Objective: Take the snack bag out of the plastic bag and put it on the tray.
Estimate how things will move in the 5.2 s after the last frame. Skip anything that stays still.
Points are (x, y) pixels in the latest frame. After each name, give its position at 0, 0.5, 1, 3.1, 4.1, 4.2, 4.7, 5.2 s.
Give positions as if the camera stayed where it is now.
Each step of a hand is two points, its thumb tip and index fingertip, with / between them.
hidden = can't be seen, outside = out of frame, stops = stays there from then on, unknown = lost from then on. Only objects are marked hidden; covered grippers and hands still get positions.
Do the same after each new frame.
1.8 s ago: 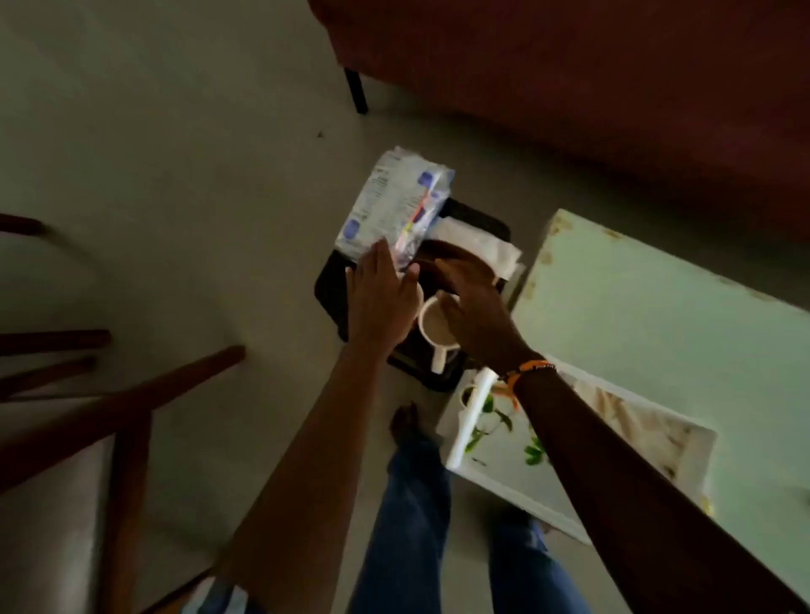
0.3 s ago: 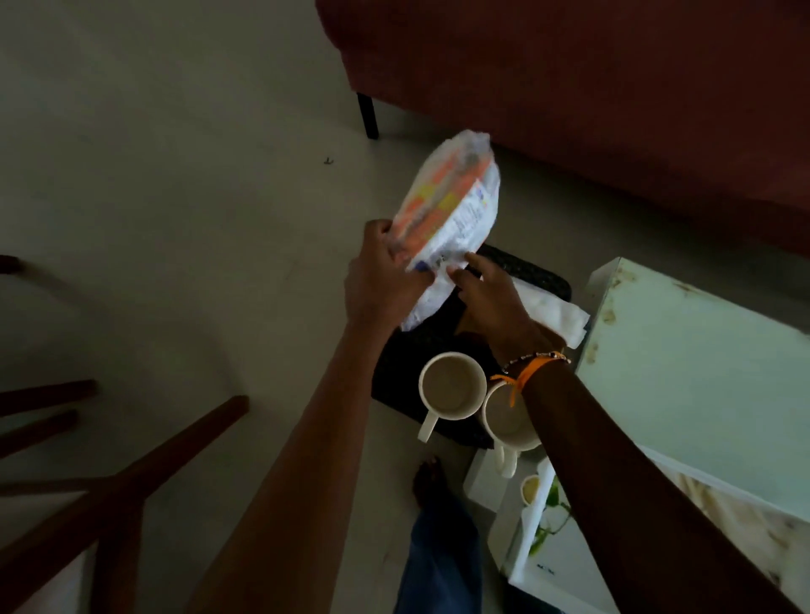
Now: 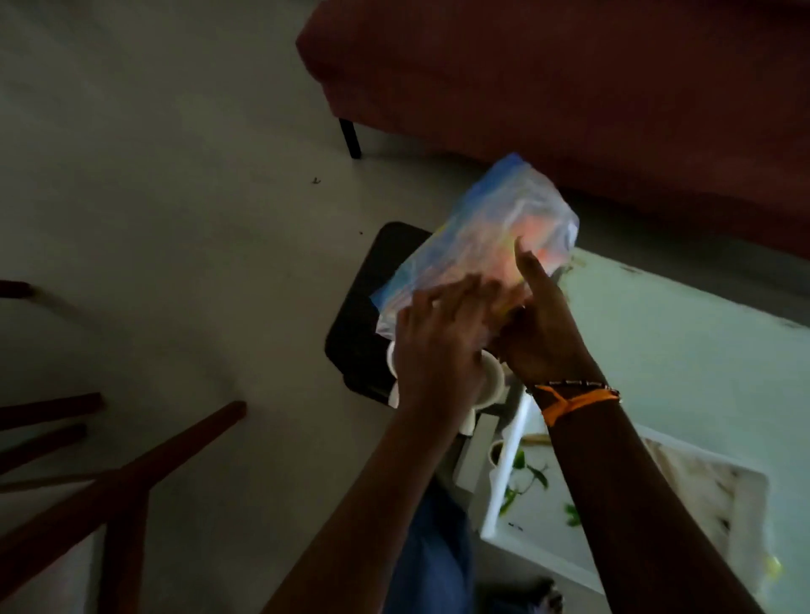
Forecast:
clear zip bag with blue seal: (478, 247) (749, 611) outside outside outside outside outside outside
orange Kurkure snack packet: hidden hidden hidden hidden outside (789, 530) (770, 536) (770, 536)
left hand: (479, 326)/(490, 280) (657, 547)/(645, 519) outside outside outside outside outside outside
right hand: (513, 246)/(467, 259) (727, 581)/(707, 533) outside/(652, 578) outside/(556, 597) outside (801, 577)/outside outside (545, 597)/(554, 567)

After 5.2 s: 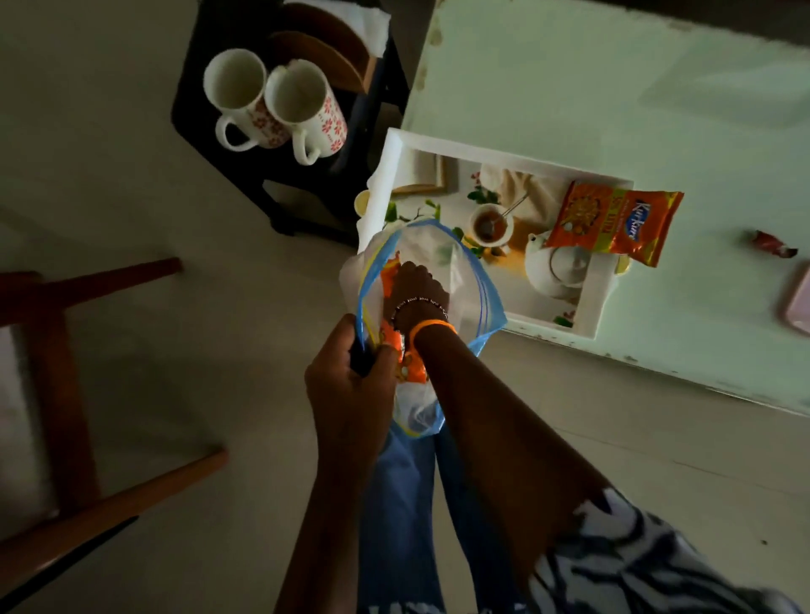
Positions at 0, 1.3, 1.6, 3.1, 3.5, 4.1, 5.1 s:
clear zip bag with blue seal: (424, 317) (470, 298) (457, 306) (410, 352) (401, 338) (383, 332) (363, 336)
orange Kurkure snack packet: (402, 342) (593, 294) (588, 299) stops
orange Kurkure snack packet: hidden hidden hidden (392, 330) (434, 318) (489, 303) (488, 308)
orange Kurkure snack packet: hidden hidden hidden hidden (395, 345) (380, 336) (342, 319)
left hand: (391, 342)/(387, 344) (468, 336)/(458, 341) (451, 342)/(446, 342) (381, 375)/(376, 365) (376, 355)/(369, 351) (355, 354)/(350, 353) (327, 356)/(320, 365)
right hand: (386, 292)/(405, 277) (584, 331)/(595, 310) (589, 348)/(604, 347) (397, 336)/(400, 320) unknown

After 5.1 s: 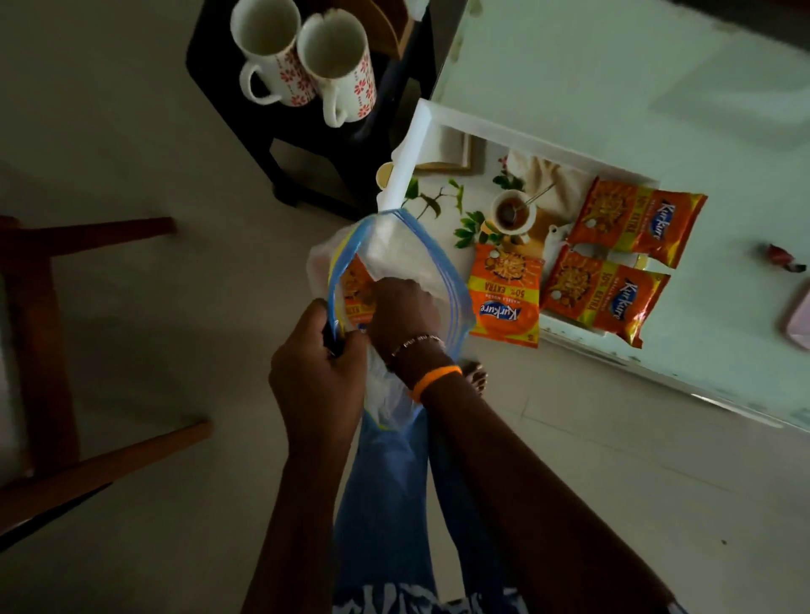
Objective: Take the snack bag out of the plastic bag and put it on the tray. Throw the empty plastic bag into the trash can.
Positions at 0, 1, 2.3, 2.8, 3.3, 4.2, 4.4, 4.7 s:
clear zip bag with blue seal: (392, 310) (417, 262) (501, 251) (528, 281) (574, 276) (694, 314) (681, 313) (662, 314)
orange Kurkure snack packet: (358, 294) (552, 171) stops
left hand: (352, 328)/(347, 336) (430, 243)/(420, 253) (411, 224)/(442, 251) (482, 247)/(463, 187) (512, 281)/(541, 202) outside/(704, 291) outside/(713, 280) (712, 298)/(717, 285)
right hand: (371, 308)/(369, 296) (619, 173)/(610, 159) (577, 250)/(571, 228) (622, 293)/(663, 263) (661, 340)/(702, 264) (727, 393)/(753, 370) (707, 390)/(748, 353) (776, 332)/(762, 321)

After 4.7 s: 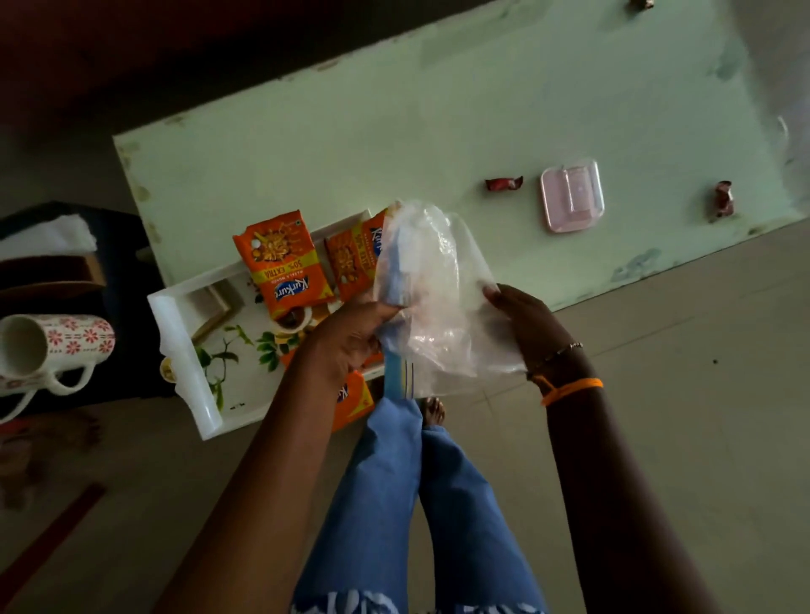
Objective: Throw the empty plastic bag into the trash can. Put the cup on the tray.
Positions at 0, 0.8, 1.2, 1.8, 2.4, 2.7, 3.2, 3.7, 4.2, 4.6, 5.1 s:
clear zip bag with blue seal: (443, 304) (673, 258) outside outside (755, 144) (755, 144) (755, 144) hidden hidden hidden hidden
white mug with red flowers: (13, 386) (13, 386) (13, 386) (13, 386) (13, 386) (13, 386) (13, 386) (13, 386) (13, 386) (13, 386) outside
left hand: (414, 311)/(419, 290) (683, 249)/(700, 255) outside outside outside outside (741, 189)/(771, 156) (501, 442)/(519, 426) (170, 469)/(162, 458) (44, 470)/(26, 463) outside
right hand: (481, 293)/(468, 291) (739, 265)/(759, 266) outside outside outside outside (749, 175)/(750, 172) (527, 398)/(518, 404) (207, 427)/(205, 443) (67, 427)/(67, 433) (40, 385)/(66, 386)

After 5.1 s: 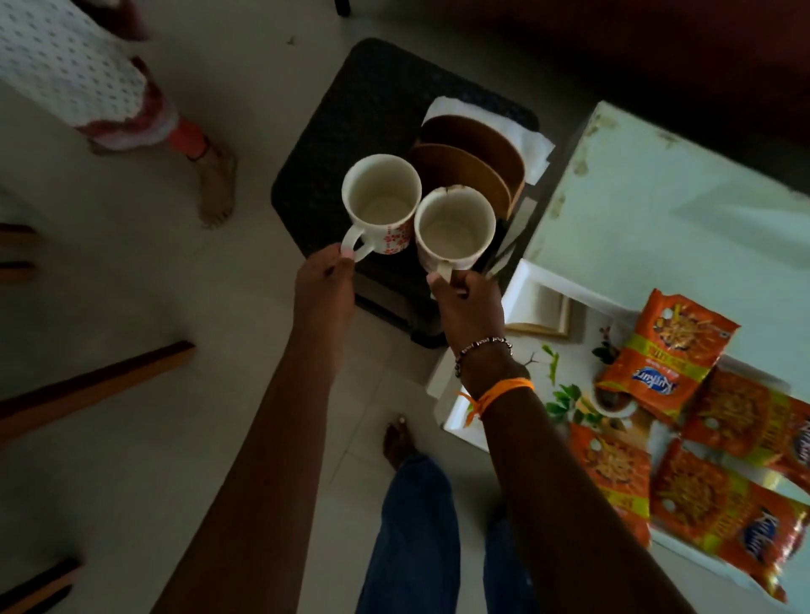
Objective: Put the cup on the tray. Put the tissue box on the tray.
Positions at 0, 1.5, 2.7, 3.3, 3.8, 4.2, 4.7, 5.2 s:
white mug with red flowers: (381, 203) (527, 405) (517, 415) stops
white mug with red flowers: (454, 229) (589, 429) (583, 441) (594, 454) stops
brown wooden tissue holder: (468, 165) (468, 165) (468, 165) (468, 165) (455, 166) (480, 216) (546, 346) (541, 369)
left hand: (343, 248)/(360, 254) (493, 447)/(502, 447) (495, 458)/(493, 459) (454, 347)/(457, 325) (398, 207)/(408, 190) (415, 230)/(430, 216) (498, 325)/(510, 317) (522, 352)/(507, 371)
right hand: (427, 267)/(428, 282) (568, 477)/(572, 492) (560, 486)/(562, 496) (569, 356)/(566, 360) (485, 172)/(499, 123) (513, 232)/(537, 192) (591, 376)/(612, 341) (590, 399)/(597, 356)

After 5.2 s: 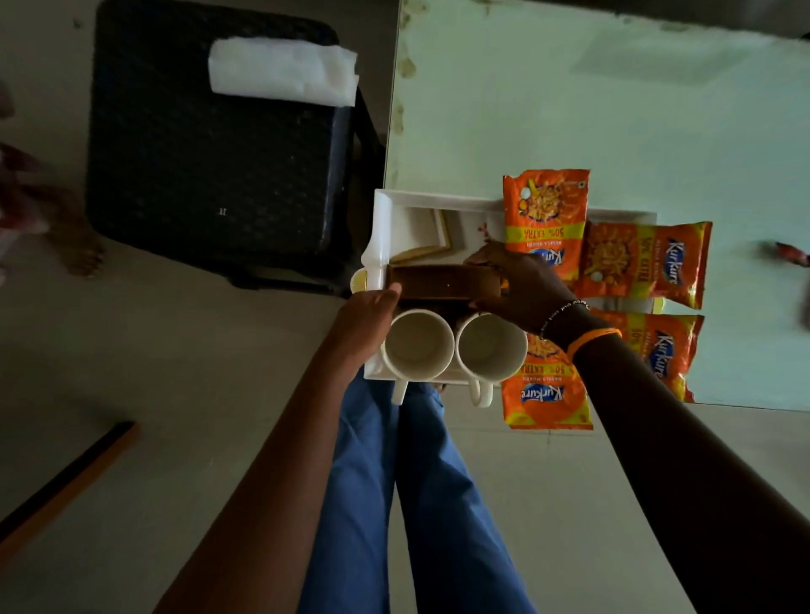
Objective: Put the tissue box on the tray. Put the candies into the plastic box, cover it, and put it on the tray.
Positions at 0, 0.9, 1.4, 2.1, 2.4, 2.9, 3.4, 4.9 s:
folded white tissues: (283, 71) (283, 71) (302, 88) (442, 223) (457, 262) (446, 283) (435, 282) (385, 283)
left hand: (397, 283)/(398, 304) (287, 165)/(305, 158) (254, 138)/(275, 132) (386, 237)/(377, 209) (407, 272)/(408, 247) (400, 291)/(395, 270) (382, 293)/(391, 255) unknown
right hand: (472, 301)/(469, 258) (339, 119)/(355, 96) (319, 79)/(358, 74) (479, 212)/(486, 188) (509, 263)/(511, 235) (505, 285)/(508, 266) (527, 287)/(530, 267) unknown

